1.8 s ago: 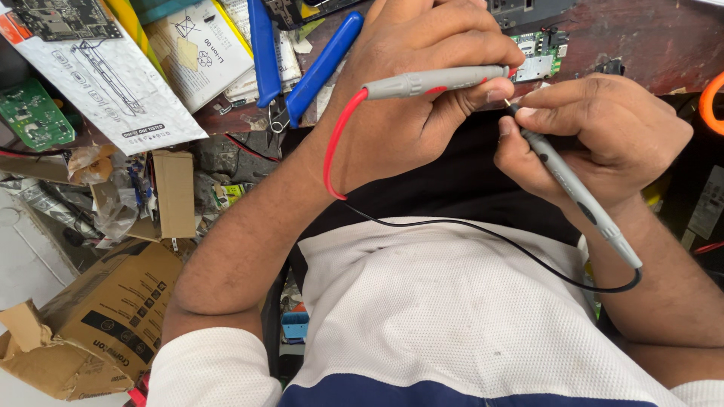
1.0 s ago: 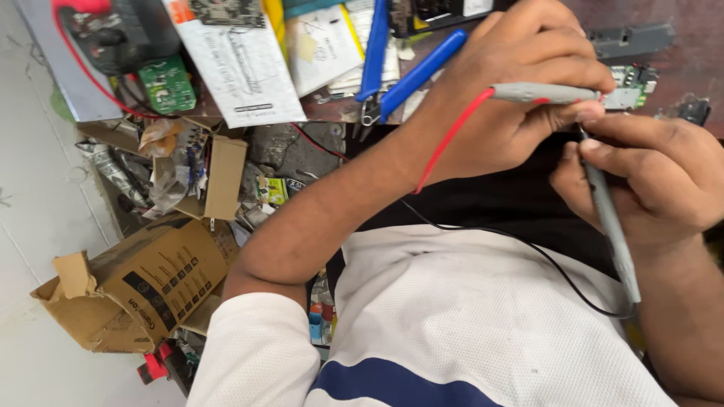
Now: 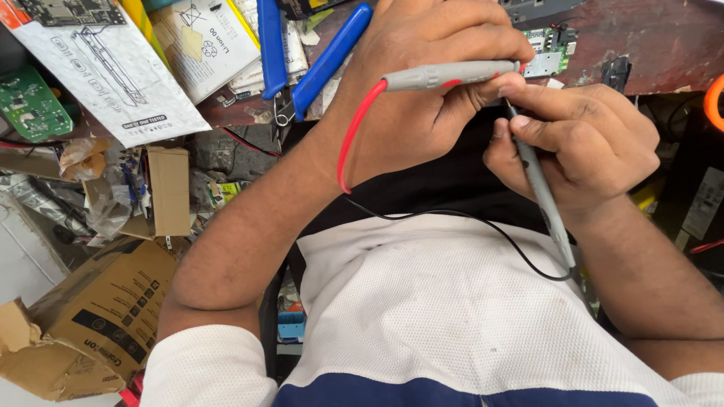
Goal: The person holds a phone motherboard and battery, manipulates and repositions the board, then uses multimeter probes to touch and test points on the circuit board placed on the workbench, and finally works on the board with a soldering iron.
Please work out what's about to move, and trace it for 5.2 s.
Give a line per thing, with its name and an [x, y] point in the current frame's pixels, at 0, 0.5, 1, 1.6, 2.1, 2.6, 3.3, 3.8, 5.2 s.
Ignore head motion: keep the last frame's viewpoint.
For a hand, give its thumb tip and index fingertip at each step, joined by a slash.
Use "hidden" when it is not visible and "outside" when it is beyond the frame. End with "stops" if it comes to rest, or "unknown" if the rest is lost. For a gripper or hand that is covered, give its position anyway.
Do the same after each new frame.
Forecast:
grey multimeter probe with red lead: [452, 75] [451, 73] [460, 72] [473, 63] [457, 74] [454, 76] [458, 76] [473, 68] [455, 76]
left hand: [505, 79]/[518, 57] [511, 78]/[521, 56] [512, 83]/[516, 58] [515, 84]/[524, 50] [514, 82]/[519, 57] [509, 83]/[520, 62] [515, 87]/[522, 58] stops

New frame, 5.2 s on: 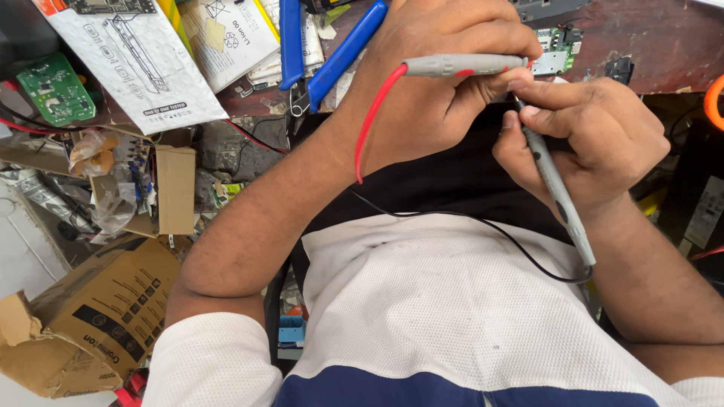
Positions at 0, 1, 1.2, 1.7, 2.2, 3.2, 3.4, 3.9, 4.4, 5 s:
grey multimeter probe with red lead: [466, 66] [473, 60] [459, 56] [456, 37] [457, 40] [465, 48] [467, 49] [476, 46] [489, 47] [478, 57]
left hand: [526, 78]/[527, 53] [522, 77]/[527, 51] [524, 76]/[513, 60] [525, 73]/[505, 70] [530, 75]/[507, 76] [516, 83]/[506, 78] [518, 78]/[510, 73] [519, 77]/[507, 68] [521, 80]/[508, 62] [516, 84]/[503, 65]
right hand: [508, 104]/[536, 118] [509, 110]/[536, 121] [504, 105]/[533, 122] [505, 104]/[532, 121] [510, 104]/[538, 122] [512, 109]/[539, 121] [509, 110]/[540, 122] [509, 114]/[534, 122] [505, 122]/[534, 116] [502, 116]/[532, 125]

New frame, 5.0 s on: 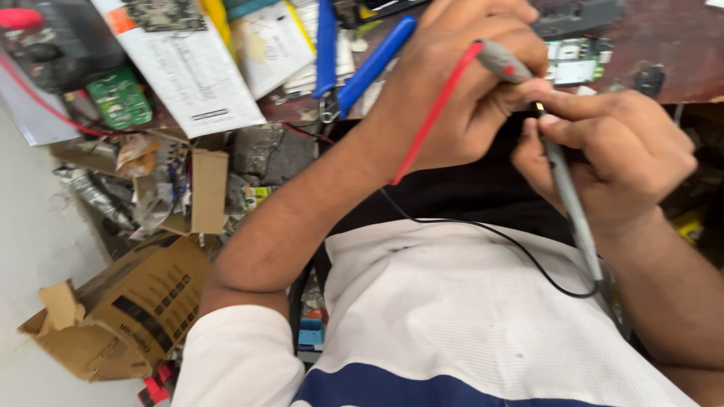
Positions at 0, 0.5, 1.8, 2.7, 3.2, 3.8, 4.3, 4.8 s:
grey multimeter probe with red lead: [505, 63] [372, 44] [430, 129] [453, 175] [472, 175] [457, 177] [439, 165] [449, 174]
grey multimeter probe with black lead: [571, 198] [565, 193] [560, 198] [557, 197] [561, 194] [559, 200] [554, 202] [553, 201]
left hand: [543, 89]/[530, 71] [475, 53]/[485, 50] [506, 106]/[481, 87] [503, 131]/[490, 93] [521, 126]/[493, 95] [511, 128]/[491, 94] [509, 123]/[485, 94] [508, 130]/[486, 96]
right hand: [529, 121]/[559, 130] [530, 118]/[558, 135] [524, 122]/[549, 138] [523, 121]/[550, 138] [522, 129]/[553, 132] [519, 124]/[550, 138] [516, 127]/[546, 142] [518, 127]/[544, 141]

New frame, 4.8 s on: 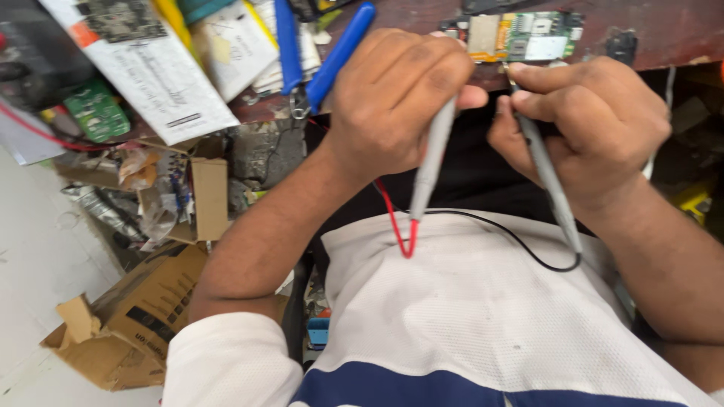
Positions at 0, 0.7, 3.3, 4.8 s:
grey multimeter probe with red lead: [436, 149] [453, 145] [238, 12] [238, 12]
left hand: [491, 95]/[464, 60] [492, 93]/[469, 61] [424, 64]/[444, 43] [435, 66]/[444, 38]

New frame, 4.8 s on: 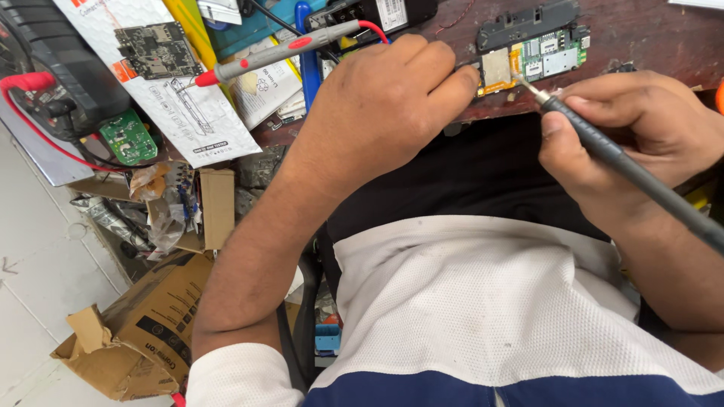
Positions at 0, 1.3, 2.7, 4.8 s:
grey multimeter probe with red lead: [279, 52] [279, 52] [279, 52] [297, 26]
dark-handled soldering iron: [622, 164] [608, 174] [608, 167] hidden
left hand: [451, 96]/[460, 72] [458, 83]/[469, 63] [449, 84]/[460, 61] [254, 51]/[248, 44]
right hand: [547, 117]/[576, 109] [519, 111]/[548, 121] [532, 108]/[565, 120] unknown

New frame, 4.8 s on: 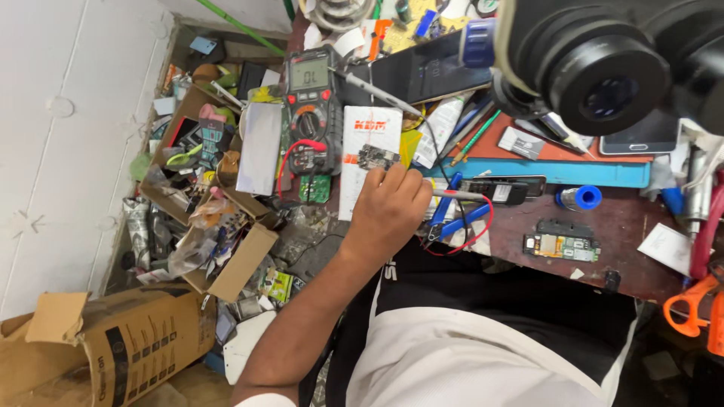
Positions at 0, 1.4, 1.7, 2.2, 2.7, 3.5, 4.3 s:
grey multimeter probe with red lead: [447, 193] [457, 284] [490, 273] [489, 281] [488, 285] stops
grey multimeter probe with black lead: [379, 94] outside [657, 363] [610, 351] stops
left hand: [421, 194]/[421, 190] [482, 296]/[480, 278] [521, 285]/[513, 268] [530, 289]/[521, 268] stops
right hand: [604, 27]/[617, 9] outside [673, 367]/[663, 324] [583, 291]/[596, 285] [573, 288]/[590, 290] stops

